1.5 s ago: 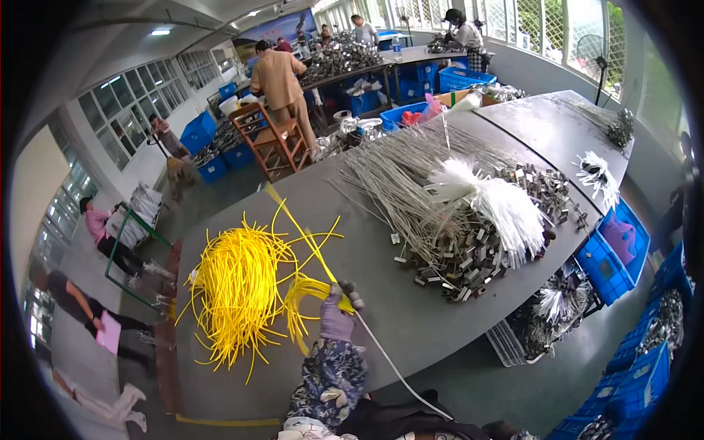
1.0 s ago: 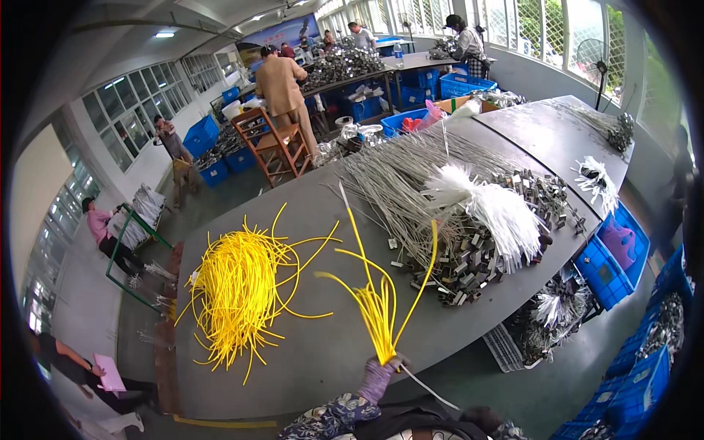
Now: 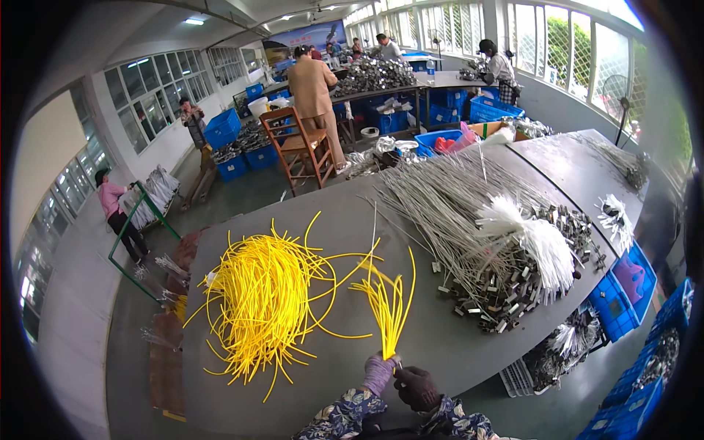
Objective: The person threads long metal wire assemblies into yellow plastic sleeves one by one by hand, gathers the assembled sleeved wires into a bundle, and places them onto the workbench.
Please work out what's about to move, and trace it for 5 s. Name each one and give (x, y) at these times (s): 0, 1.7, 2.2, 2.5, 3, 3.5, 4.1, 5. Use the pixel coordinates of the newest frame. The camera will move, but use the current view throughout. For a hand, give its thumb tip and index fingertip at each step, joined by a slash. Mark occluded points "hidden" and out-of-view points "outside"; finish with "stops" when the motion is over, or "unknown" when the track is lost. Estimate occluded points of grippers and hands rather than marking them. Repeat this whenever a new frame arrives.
bunch of yellow plastic sleeves: (387, 308) (358, 303) (320, 319) (374, 314) (427, 318) (357, 275) (428, 354) (340, 307)
metal wire assembly 1: (376, 286) (363, 311) (354, 291) stops
metal wire assembly 2: hidden hidden hidden (460, 299) (446, 364) (431, 392) (431, 399) (377, 302)
left hand: (400, 356)/(398, 355) (360, 351)/(362, 349) (344, 354)/(347, 359) (398, 349)/(402, 353) (434, 346)/(436, 347) (397, 288)/(404, 289) (440, 392)/(441, 393) (371, 348)/(372, 354)
right hand: (398, 378)/(397, 374) (400, 366)/(407, 362) (435, 321)/(442, 316) (450, 383)/(448, 386) outside outside outside (475, 319)/(482, 301)

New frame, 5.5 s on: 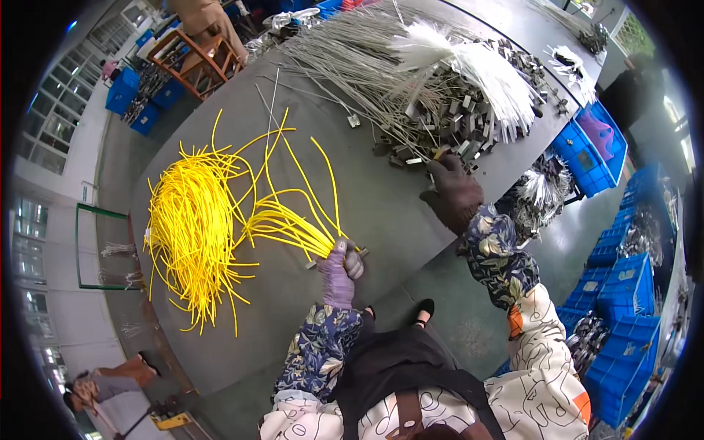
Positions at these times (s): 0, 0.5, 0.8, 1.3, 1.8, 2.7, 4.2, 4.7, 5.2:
bunch of yellow plastic sleeves: (288, 223) (303, 222) (301, 227) (383, 225) (350, 169) (405, 238) (260, 150) (309, 190) (273, 236)
metal wire assembly 3: hidden (392, 119) (393, 129) (403, 171) (422, 234) (407, 242) hidden hidden hidden
metal wire assembly 4: hidden hidden hidden hidden (383, 165) (383, 165) (411, 254) (397, 262) (316, 223)
left hand: (342, 240)/(352, 249) (354, 242)/(362, 252) (354, 248)/(362, 258) (419, 229)/(423, 233) (391, 179)/(396, 179) (446, 273)/(447, 271) (310, 146)/(321, 144) (367, 222)/(376, 223) (350, 236)/(354, 237)
right hand: (432, 194)/(437, 171) (453, 187)/(462, 179) (453, 192)/(457, 182) (448, 280)/(444, 272) (488, 379)/(489, 376) (486, 356)/(483, 358) (492, 368)/(491, 369) (494, 366)/(493, 365) (445, 304)/(444, 296)

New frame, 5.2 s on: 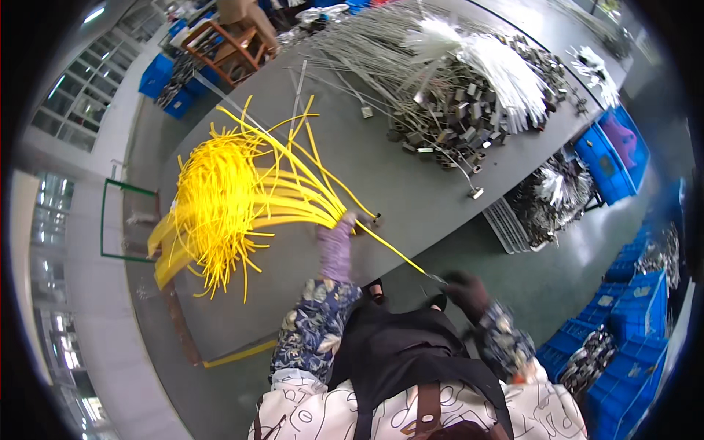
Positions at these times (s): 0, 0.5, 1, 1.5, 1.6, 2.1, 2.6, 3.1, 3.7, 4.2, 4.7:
bunch of yellow plastic sleeves: (280, 203) (259, 183) (352, 186) (370, 191) (385, 206) (338, 164) (284, 156) (390, 196) (352, 207) (400, 216) (194, 207)
metal wire assembly 4: (324, 198) (319, 167) stops
metal wire assembly 5: (429, 132) (434, 131) (477, 241) (475, 268) (471, 259) (455, 272) (423, 245) (438, 230) (428, 246) (368, 187) (310, 177)
left hand: (351, 207)/(357, 211) (326, 207)/(328, 211) (431, 208)/(434, 211) (437, 212)/(443, 215) (440, 234)/(445, 235) (394, 174)/(403, 174) (343, 152)/(352, 156) (448, 241)/(454, 244) (398, 217)/(405, 218) (433, 250)/(437, 251) (237, 202)/(248, 199)
right hand: (445, 288)/(446, 281) (469, 205)/(477, 197) (488, 380)/(490, 375) (501, 393)/(502, 389) (501, 387)/(502, 381) (504, 396)/(503, 394) (496, 377)/(496, 375) (498, 365)/(500, 359) (508, 374)/(510, 368) (457, 303)/(456, 290) (381, 176)/(388, 161)

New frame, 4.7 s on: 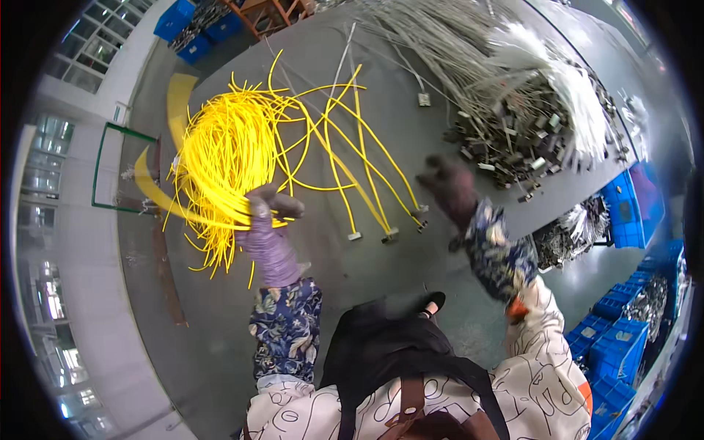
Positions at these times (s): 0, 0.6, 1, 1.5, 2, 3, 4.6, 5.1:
bunch of yellow plastic sleeves: (204, 198) (271, 178) (373, 178) (334, 116) (326, 134) (291, 180) (414, 220) (304, 229)
metal wire assembly 6: (396, 46) (372, 74) (436, 177) (464, 280) (436, 274) (376, 145) hidden hidden
metal wire assembly 7: hidden hidden hidden hidden hidden hidden (421, 262) (352, 168)
left hand: (264, 198)/(273, 191) (302, 189)/(314, 191) (421, 202)/(426, 209) (384, 122)/(397, 126) (395, 160)/(408, 164) (332, 208)/(340, 217) (448, 272)/(454, 273) (384, 207)/(380, 205)
right hand: (422, 180)/(430, 164) (403, 143)/(404, 133) (442, 318)/(445, 309) (475, 389)/(479, 380) (476, 387)/(479, 383) (424, 161)/(433, 139) (474, 370)/(472, 370) (449, 272)/(447, 250)

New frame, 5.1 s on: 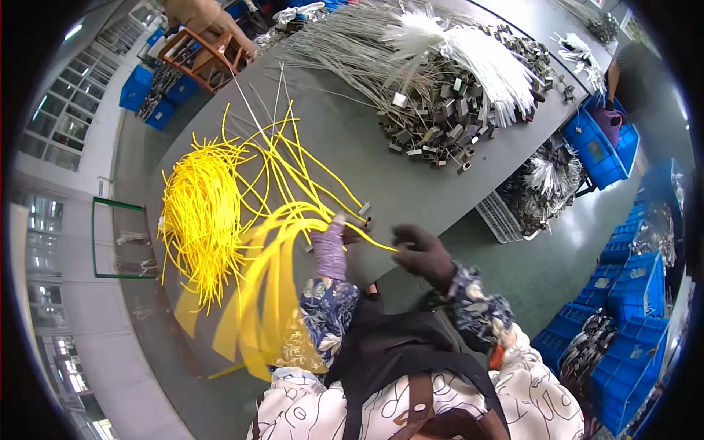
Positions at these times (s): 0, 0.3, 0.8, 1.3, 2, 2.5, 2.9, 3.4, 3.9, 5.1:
bunch of yellow plastic sleeves: (269, 247) (282, 167) (329, 198) (250, 151) (265, 173) (281, 194) (214, 209) (310, 201) (301, 179) (282, 241)
metal wire assembly 7: (303, 187) (324, 195) hidden hidden hidden hidden hidden hidden hidden hidden
metal wire assembly 8: hidden hidden (402, 198) (416, 261) (400, 256) (335, 205) (310, 175) hidden hidden hidden
metal wire assembly 9: hidden hidden hidden hidden hidden hidden hidden (370, 137) (408, 254) (318, 183)
left hand: (334, 213)/(333, 214) (291, 211)/(300, 218) (399, 203)/(408, 209) (319, 136)/(333, 135) (325, 177)/(335, 177) (342, 207)/(351, 211) (277, 208)/(287, 213) (371, 201)/(378, 204) (350, 161)/(358, 157) (358, 214)/(364, 219)
right hand: (407, 258)/(405, 239) (412, 166)/(418, 133) (464, 322)/(461, 319) (490, 372)/(489, 370) (495, 361)/(495, 362) (459, 315)/(458, 311) (365, 184)/(373, 149) (403, 233)/(404, 226) (492, 374)/(492, 369) (405, 276)/(406, 250)

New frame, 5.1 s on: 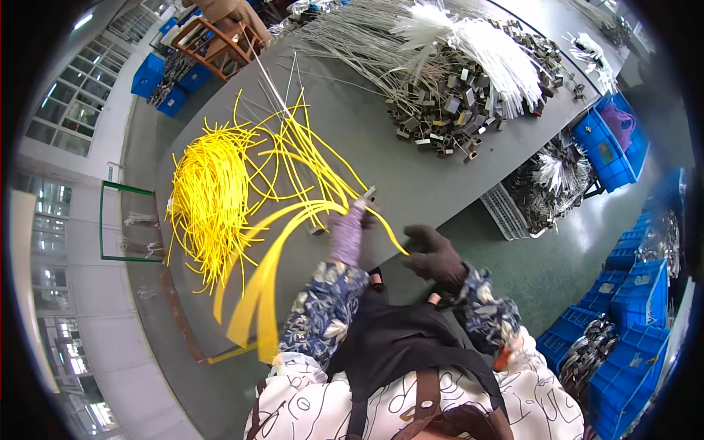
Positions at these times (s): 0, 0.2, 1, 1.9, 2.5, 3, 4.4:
bunch of yellow plastic sleeves: (286, 220) (261, 197) (370, 177) (389, 171) (270, 120) (316, 160) (284, 146)
metal wire assembly 10: hidden hidden (431, 192) (450, 283) (413, 242) (396, 245) hidden
left hand: (363, 196)/(368, 202) (309, 183)/(309, 193) (420, 205)/(429, 210) (436, 198)/(441, 201) (322, 125)/(336, 126) (357, 191)/(369, 194) (350, 145)/(362, 146)
right hand: (408, 262)/(410, 235) (404, 195)/(411, 155) (449, 291)/(451, 288) (489, 395)/(491, 395) (491, 370)/(490, 373) (489, 358)/(492, 358) (488, 376)/(488, 375)

